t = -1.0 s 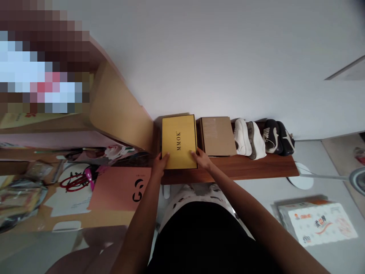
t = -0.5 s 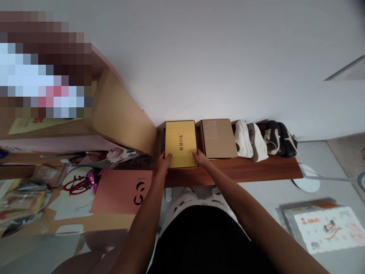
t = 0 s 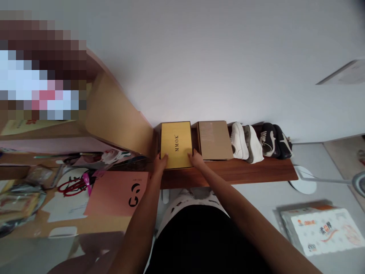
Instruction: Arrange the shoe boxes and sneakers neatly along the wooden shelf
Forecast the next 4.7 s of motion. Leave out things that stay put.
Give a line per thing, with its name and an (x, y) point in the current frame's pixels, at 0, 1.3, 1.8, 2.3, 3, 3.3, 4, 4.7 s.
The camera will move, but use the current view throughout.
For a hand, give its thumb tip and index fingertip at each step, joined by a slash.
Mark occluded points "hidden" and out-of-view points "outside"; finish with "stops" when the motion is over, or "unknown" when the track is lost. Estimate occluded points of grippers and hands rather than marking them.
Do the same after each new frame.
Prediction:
left hand: (168, 155)/(163, 152) (201, 147)/(199, 145) (207, 150)/(197, 144) (211, 153)/(200, 145) (204, 153)/(202, 152) (206, 155)/(205, 156) (203, 154)/(199, 154) unknown

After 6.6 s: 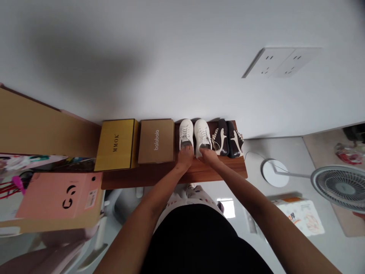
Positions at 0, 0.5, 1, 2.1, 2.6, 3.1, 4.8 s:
left hand: (193, 155)/(191, 151) (191, 153)/(191, 152) (191, 153)/(192, 152) (222, 157)/(217, 151) (223, 154)/(223, 150) unknown

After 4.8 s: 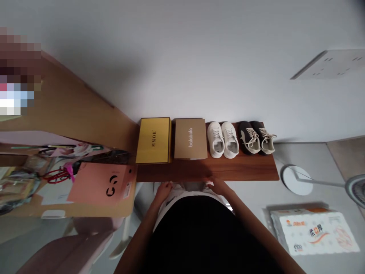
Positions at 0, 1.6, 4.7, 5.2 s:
yellow MMOK shoe box: (154, 140) (146, 142) (154, 139) (154, 139)
right hand: (208, 186)/(207, 182) (183, 164)/(182, 159) (277, 143)/(275, 147) unknown

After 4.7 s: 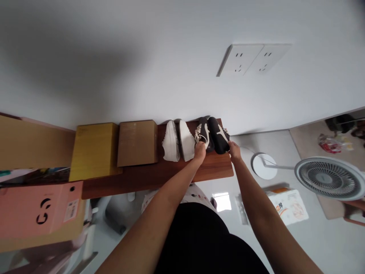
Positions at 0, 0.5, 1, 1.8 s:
left hand: (204, 146)/(208, 145) (206, 149)/(204, 146) (187, 167)/(189, 165) (117, 192)/(121, 189)

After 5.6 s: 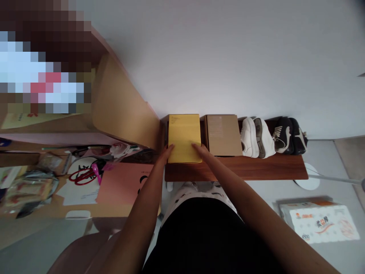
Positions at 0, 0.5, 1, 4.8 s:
left hand: (175, 145)/(174, 145) (174, 144)/(175, 145) (166, 150)/(171, 152) (174, 148)/(168, 146)

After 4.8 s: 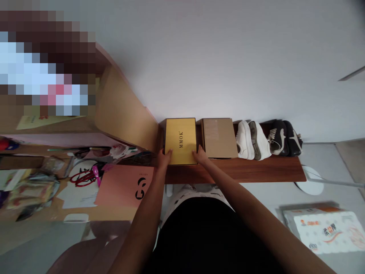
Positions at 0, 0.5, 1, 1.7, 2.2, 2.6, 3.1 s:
left hand: (171, 150)/(166, 148) (191, 146)/(186, 140) (209, 145)/(202, 143) (209, 146)/(206, 147) (206, 149)/(202, 148) (209, 149)/(202, 145) (214, 152)/(205, 145)
right hand: (191, 151)/(195, 145) (222, 145)/(221, 142) (232, 144)/(235, 139) (229, 144)/(230, 144) (232, 145)/(230, 142) (224, 146)/(222, 142) (223, 151)/(219, 143)

